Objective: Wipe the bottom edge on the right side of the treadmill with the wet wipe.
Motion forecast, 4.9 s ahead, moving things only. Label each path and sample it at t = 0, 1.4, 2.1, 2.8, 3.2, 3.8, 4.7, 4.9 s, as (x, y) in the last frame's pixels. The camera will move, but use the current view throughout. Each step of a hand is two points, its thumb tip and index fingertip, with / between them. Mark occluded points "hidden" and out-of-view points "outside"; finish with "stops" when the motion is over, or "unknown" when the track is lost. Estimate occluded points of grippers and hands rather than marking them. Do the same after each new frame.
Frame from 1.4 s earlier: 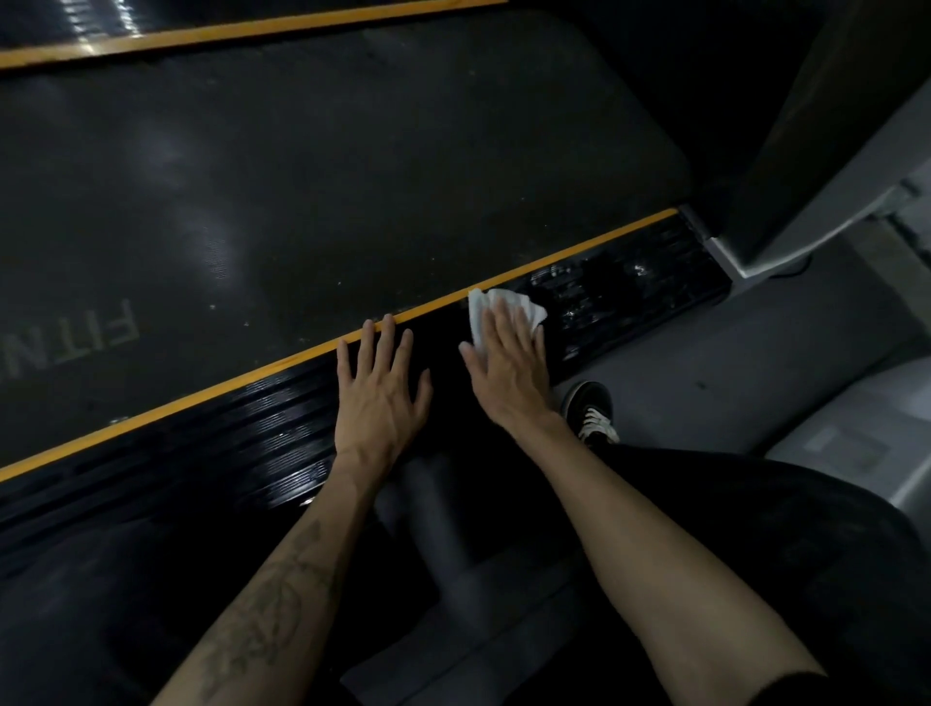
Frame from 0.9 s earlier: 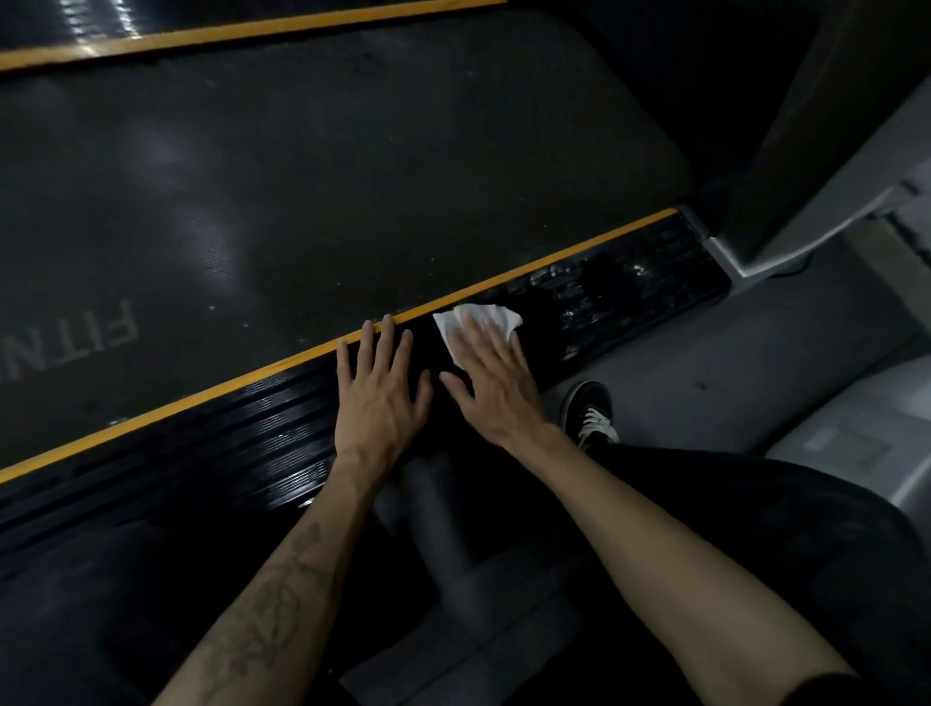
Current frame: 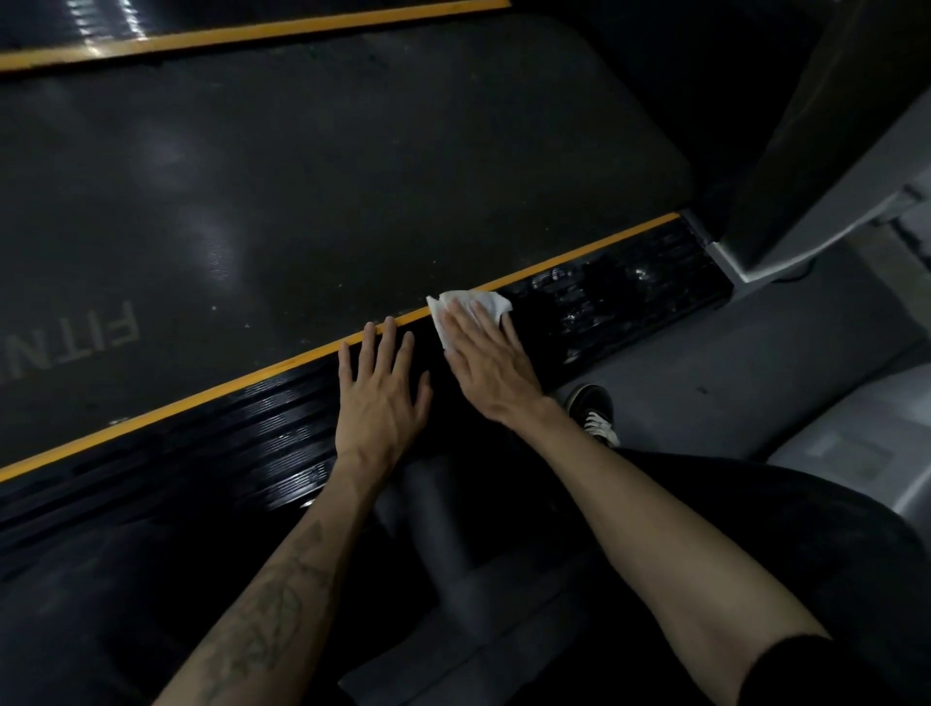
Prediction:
white wet wipe: (468, 313) (486, 296) (512, 298) (535, 278) (538, 284) (513, 307) (542, 297) (528, 316)
left hand: (423, 372)/(403, 336) (427, 366)/(411, 332) (466, 354)/(452, 315) (472, 349)/(457, 310) (469, 345)/(455, 309) (474, 347)/(457, 309) stops
right hand: (452, 350)/(449, 310) (467, 327)/(466, 290) (490, 329)/(496, 292) (515, 304)/(522, 269) (517, 312)/(528, 277) (494, 348)/(496, 307) (526, 326)/(531, 294) (500, 355)/(519, 316)

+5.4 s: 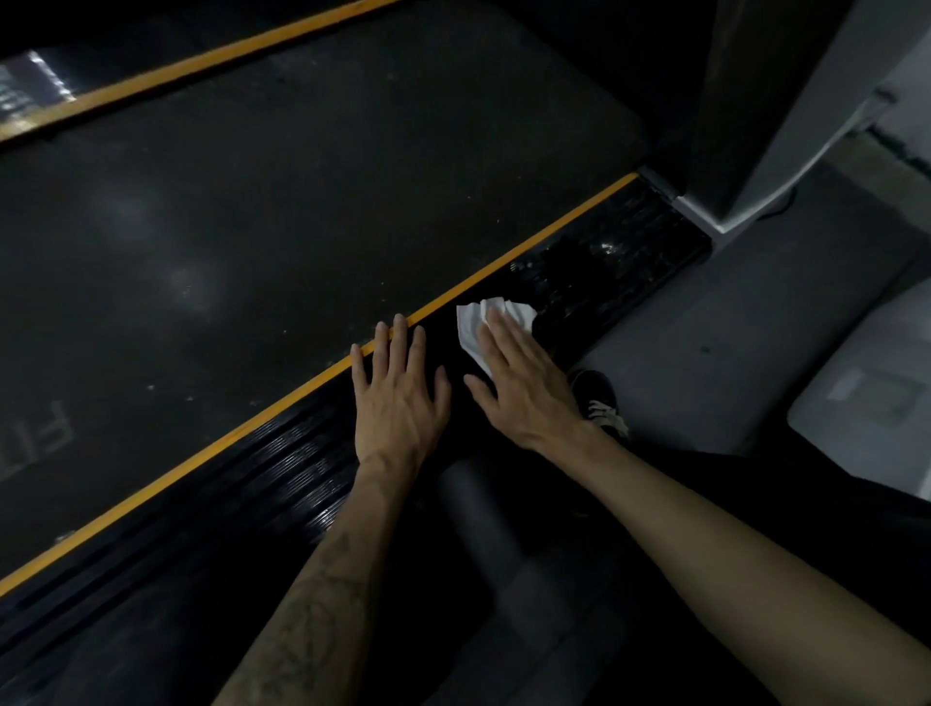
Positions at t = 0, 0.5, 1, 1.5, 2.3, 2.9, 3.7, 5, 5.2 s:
white wet wipe: (492, 325) (512, 312) (531, 305) (526, 323) (528, 329) (532, 328) (547, 334) (587, 300) (558, 327)
left hand: (442, 368)/(414, 327) (444, 368)/(420, 328) (444, 365)/(418, 327) (451, 370)/(433, 330) (468, 370)/(439, 330) (469, 368)/(443, 328) (476, 364)/(451, 330) (494, 346)/(472, 306) (495, 345)/(471, 306)
right hand: (469, 379)/(489, 325) (487, 356)/(509, 308) (496, 341)/(529, 298) (491, 362)/(522, 317) (495, 368)/(522, 324) (518, 366)/(532, 320) (533, 366)/(549, 321) (563, 325)/(584, 291) (534, 361)/(552, 323)

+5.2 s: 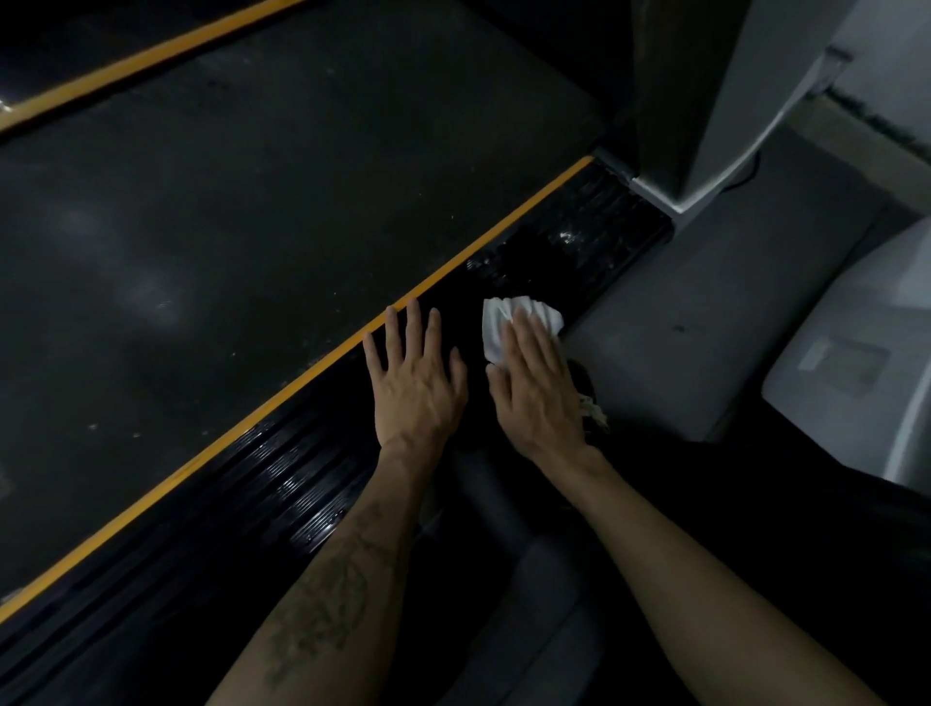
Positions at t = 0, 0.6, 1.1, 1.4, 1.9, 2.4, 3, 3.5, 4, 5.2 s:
white wet wipe: (518, 325) (528, 292) (507, 299) (511, 284) (496, 298) (487, 298) (500, 267) (480, 288) (474, 276) (450, 268)
right hand: (496, 363)/(513, 321) (505, 320)/(524, 282) (481, 338)/(499, 296) (489, 315)/(507, 273) (475, 343)/(484, 294) (484, 336)/(477, 301) (479, 299)/(491, 260) (461, 328)/(469, 289) (473, 309)/(467, 275) (451, 308)/(439, 273)

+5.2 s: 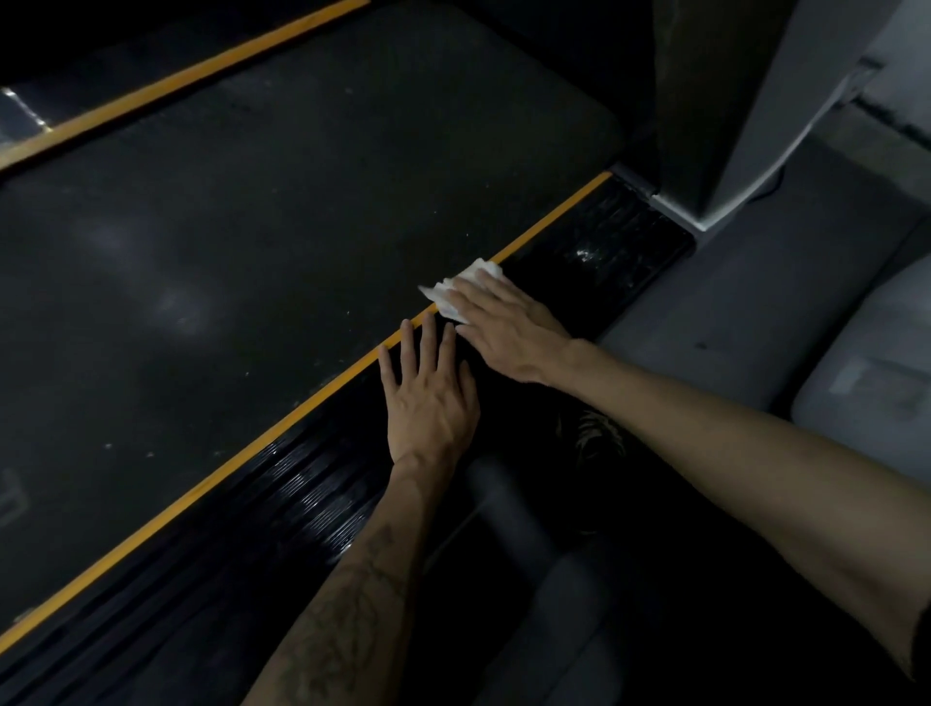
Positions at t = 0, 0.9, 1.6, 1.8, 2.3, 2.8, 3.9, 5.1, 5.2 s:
white wet wipe: (464, 288) (483, 279) (492, 273) (517, 248) (525, 248) (522, 264) (546, 252) (573, 251) (567, 266)
left hand: (465, 362)/(448, 327) (473, 351)/(454, 327) (484, 344)/(463, 310) (484, 343)/(461, 308) (484, 343)/(461, 308) (485, 341)/(461, 308) (489, 341)/(463, 307) (494, 343)/(477, 307) (496, 343)/(477, 308)
right hand: (464, 329)/(453, 293) (491, 314)/(477, 287) (495, 312)/(487, 289) (511, 276)/(507, 241) (513, 271)/(519, 241) (507, 298)/(515, 261) (530, 277)/(552, 241) (551, 277)/(578, 242) (544, 295)/(571, 260)

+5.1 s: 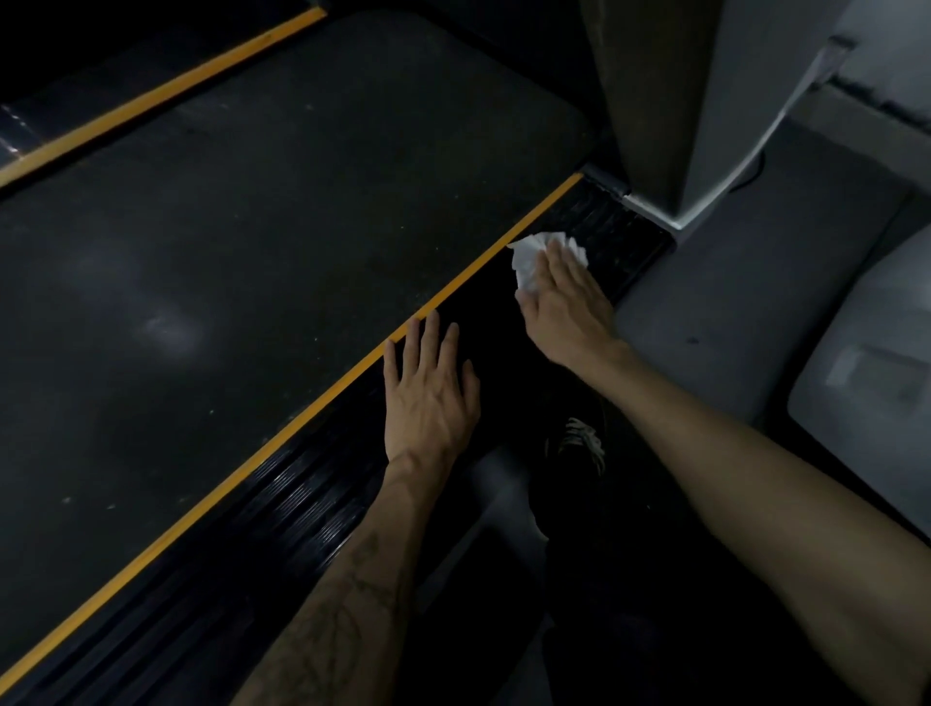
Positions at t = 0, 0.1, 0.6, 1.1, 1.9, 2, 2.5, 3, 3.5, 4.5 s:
white wet wipe: (545, 259) (540, 275) (541, 283) (541, 288) (549, 302) (563, 281) (575, 274) (571, 288) (569, 307) (590, 282)
left hand: (467, 362)/(448, 325) (469, 363)/(448, 326) (474, 363)/(454, 324) (474, 364)/(454, 326) (494, 354)/(468, 340) (495, 352)/(470, 338) (506, 351)/(485, 310) (506, 348)/(486, 310) (504, 346)/(489, 309) (523, 341)/(502, 302)
right hand: (524, 288)/(550, 249) (518, 307)/(544, 268) (523, 317)/(543, 284) (526, 317)/(546, 287) (534, 341)/(550, 303) (545, 309)/(563, 274) (562, 303)/(573, 269) (553, 318)/(567, 278) (549, 348)/(562, 300) (568, 312)/(593, 274)

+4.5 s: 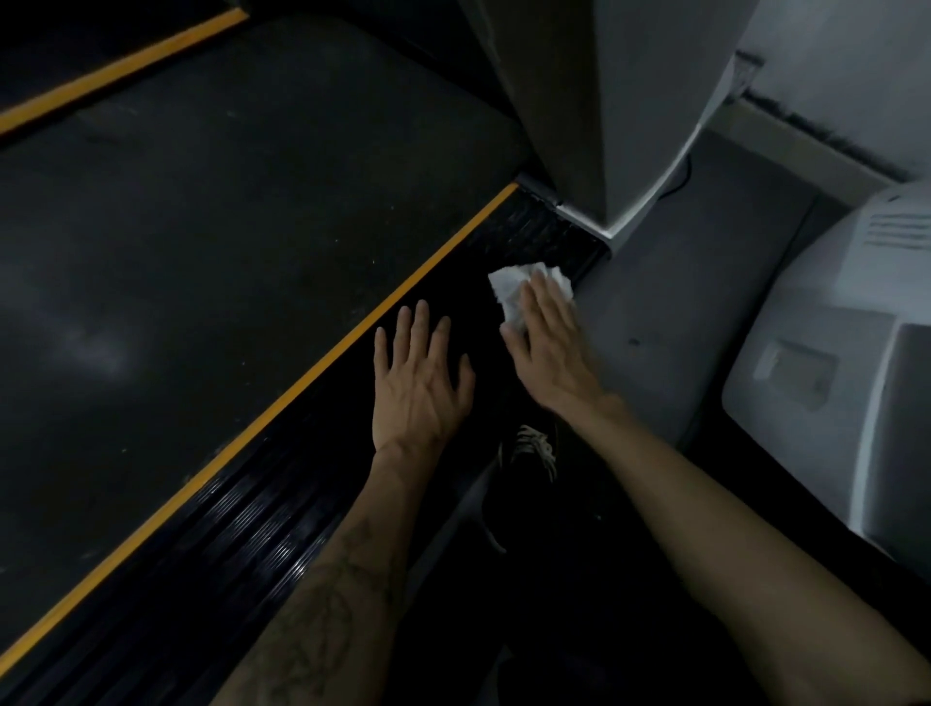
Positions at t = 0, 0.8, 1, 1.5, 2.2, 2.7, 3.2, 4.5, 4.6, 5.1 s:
white wet wipe: (528, 291) (532, 283) (550, 258) (544, 262) (535, 260) (532, 250) (532, 247) (497, 253) (485, 269) (487, 251)
right hand: (507, 322)/(531, 283) (508, 315)/(532, 274) (518, 279)/(549, 246) (511, 291)/(542, 253) (505, 288)/(531, 250) (501, 272)/(533, 233) (498, 274)/(531, 233) (462, 283)/(496, 239) (462, 307)/(483, 258) (481, 272)/(489, 238)

